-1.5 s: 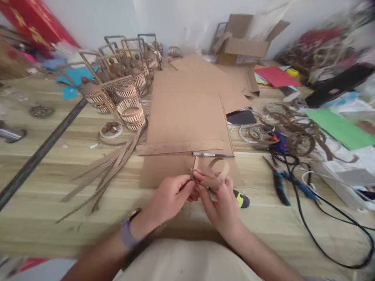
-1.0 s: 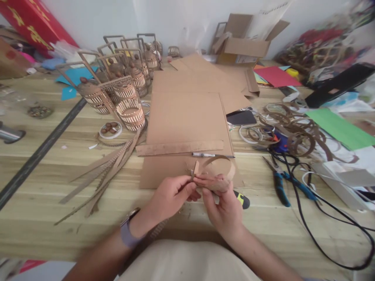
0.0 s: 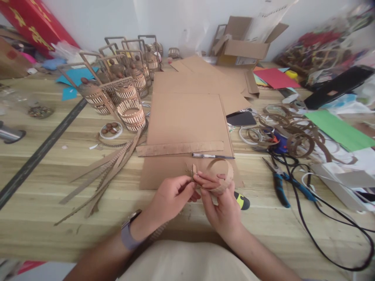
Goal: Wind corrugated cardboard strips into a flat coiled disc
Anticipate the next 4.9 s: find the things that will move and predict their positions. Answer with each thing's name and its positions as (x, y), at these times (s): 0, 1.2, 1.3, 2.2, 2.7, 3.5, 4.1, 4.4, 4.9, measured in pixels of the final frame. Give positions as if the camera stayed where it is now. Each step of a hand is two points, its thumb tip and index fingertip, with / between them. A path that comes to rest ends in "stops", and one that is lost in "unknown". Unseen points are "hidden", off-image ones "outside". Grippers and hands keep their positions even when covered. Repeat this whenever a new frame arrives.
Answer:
long corrugated cardboard strip: (159, 231) (159, 231) (160, 232) (159, 232) (159, 232) (159, 233) (162, 229) (168, 226) (199, 197)
curled brown paper liner: (224, 173) (226, 169) (229, 170) (226, 170) (225, 173) (227, 169) (266, 149) (291, 126) hidden
left hand: (196, 183)/(198, 194) (197, 185)/(200, 198) (198, 187)/(200, 200) (193, 186)/(197, 196) (194, 184)/(198, 194) (193, 183)/(197, 190) (197, 190)/(191, 202) (200, 191)/(181, 204) (207, 202)/(192, 218)
right hand: (203, 186)/(197, 184) (203, 183)/(198, 182) (207, 181)/(201, 181) (206, 182)/(199, 181) (201, 184)/(196, 181) (207, 183)/(201, 180) (250, 159)/(248, 164) (276, 140)/(277, 142) (206, 182)/(211, 202)

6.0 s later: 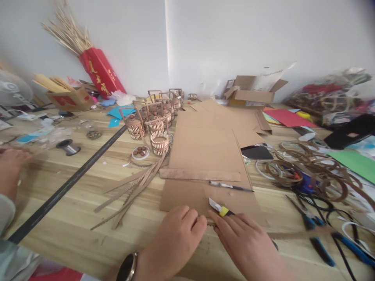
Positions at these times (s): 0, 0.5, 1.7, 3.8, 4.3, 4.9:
long corrugated cardboard strip: (272, 235) (243, 197) (246, 185) (261, 172) (251, 172) (237, 172)
large flat cardboard sheet: (206, 162) (206, 162) (208, 161) (226, 161) (218, 160) (210, 156)
black and white pen: (230, 187) (230, 187) (230, 187) (256, 181) (239, 177) (230, 175)
left hand: (193, 223)/(198, 225) (177, 209)/(174, 207) (185, 142)/(182, 137) (200, 172)/(192, 162) (189, 171)/(184, 161) (188, 185)/(179, 156)
right hand: (217, 225)/(209, 216) (252, 205)/(255, 207) (215, 208)/(211, 198) (265, 169)/(275, 170) (253, 167)/(260, 168) (239, 163)/(247, 162)

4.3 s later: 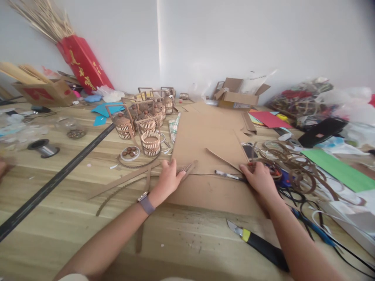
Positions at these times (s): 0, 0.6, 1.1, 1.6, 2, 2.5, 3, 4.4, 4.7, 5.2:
long corrugated cardboard strip: (240, 171) (228, 171) (229, 171) (230, 176) stops
ribbed corrugated cardboard strip: (126, 187) (126, 187) (126, 187) (126, 187) (126, 187) (126, 187) (154, 189) (224, 202) (226, 199) (217, 199)
large flat cardboard sheet: (210, 160) (202, 157) (204, 160) (200, 158) stops
black and yellow utility knife: (261, 245) (261, 245) (261, 245) (261, 245) (261, 245) (261, 245) (259, 245) (232, 225) stops
white tape roll: hidden hidden hidden hidden (255, 165) (215, 167) stops
black and white pen: (230, 176) (221, 174) (223, 177) (226, 180) stops
tangle of brown paper scraps: (290, 165) (290, 165) (290, 165) (290, 165) (290, 165) (290, 165) (290, 165) (292, 159) (293, 155) (269, 153)
left hand: (182, 171)/(176, 161) (181, 186)/(172, 157) (168, 210)/(184, 177) (164, 191)/(179, 182) (168, 194)/(182, 182) (175, 200)/(182, 186) (166, 195)/(179, 195) (193, 190)/(193, 198) (194, 191)/(194, 200) (192, 187)/(194, 193)
right hand: (242, 166)/(247, 166) (229, 162)/(236, 161) (229, 162)/(239, 161) (232, 166)/(234, 162) (250, 167)/(253, 165) (225, 176)/(219, 170) (262, 253)/(252, 240) (289, 172)/(294, 170) (275, 154)/(280, 151) (254, 144)/(257, 141)

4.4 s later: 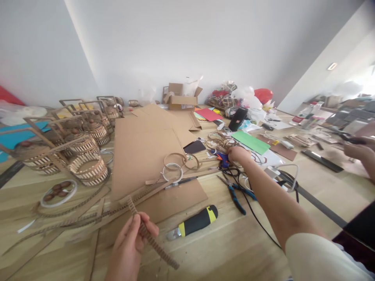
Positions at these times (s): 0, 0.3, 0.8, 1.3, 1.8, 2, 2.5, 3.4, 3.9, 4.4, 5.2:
ribbed corrugated cardboard strip: (146, 233) (147, 229) (134, 234) (126, 230) (107, 235) hidden (103, 236) (104, 256) hidden hidden hidden
tangle of brown paper scraps: (226, 144) (225, 141) (210, 144) stops
left hand: (141, 214)/(148, 220) (143, 215)/(149, 221) (142, 210)/(151, 212) (161, 223)/(167, 238) (162, 218)/(169, 224) (163, 213)/(167, 220) (164, 220)/(165, 229) (160, 216)/(161, 223) (159, 211)/(160, 218) (156, 204)/(156, 211) (157, 206)/(160, 217)
right hand: (226, 154)/(229, 151) (215, 143)/(218, 140) (199, 139)/(201, 136) (151, 221)/(157, 224) (167, 210)/(161, 211) (167, 213)/(158, 212) (164, 224)/(158, 227) (159, 212)/(155, 220) (159, 209)/(159, 215) (159, 205)/(157, 210) (162, 213)/(156, 221)

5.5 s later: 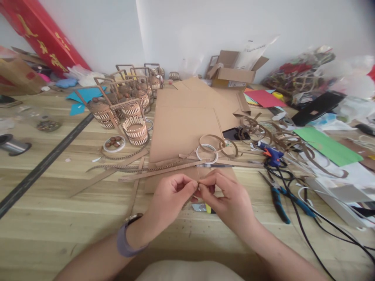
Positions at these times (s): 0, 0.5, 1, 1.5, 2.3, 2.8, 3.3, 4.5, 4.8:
ribbed corrugated cardboard strip: (197, 187) (182, 216) (183, 217) (200, 195) (198, 192) (200, 193) (193, 207) (192, 215) (189, 218)
left hand: (199, 181)/(199, 192) (195, 183)/(195, 193) (198, 185)/(198, 198) (198, 193)/(201, 202) (195, 192)/(199, 199) (196, 190)/(199, 204) (195, 192)/(198, 202) (196, 192)/(203, 198) (199, 193)/(203, 201)
right hand: (202, 182)/(201, 191) (201, 188)/(193, 194) (203, 187)/(204, 198) (204, 194)/(208, 199) (205, 192)/(202, 200) (207, 192)/(202, 197) (203, 200)/(193, 196) (204, 191)/(204, 199) (205, 192)/(204, 201)

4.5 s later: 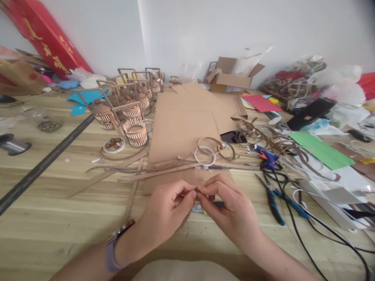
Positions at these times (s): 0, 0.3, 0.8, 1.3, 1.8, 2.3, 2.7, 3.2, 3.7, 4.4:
ribbed corrugated cardboard strip: (189, 214) (186, 217) (183, 220) (178, 214) (188, 220) (240, 204) (248, 210) (252, 186) (249, 230) (259, 236)
left hand: (194, 192)/(200, 198) (196, 193)/(199, 201) (205, 193)/(200, 195) (199, 189)/(201, 193) (190, 172)/(191, 175) (197, 180)/(199, 181) (198, 189)/(197, 192) (202, 199)/(198, 203) (200, 192)/(197, 194) (204, 215)/(198, 208)
right hand: (201, 190)/(201, 199) (202, 191)/(201, 200) (203, 192)/(193, 192) (200, 190)/(195, 187) (193, 187)/(187, 186) (196, 180)/(195, 182) (197, 189)/(198, 191) (195, 196)/(191, 192) (199, 194)/(198, 194) (199, 207)/(192, 203)

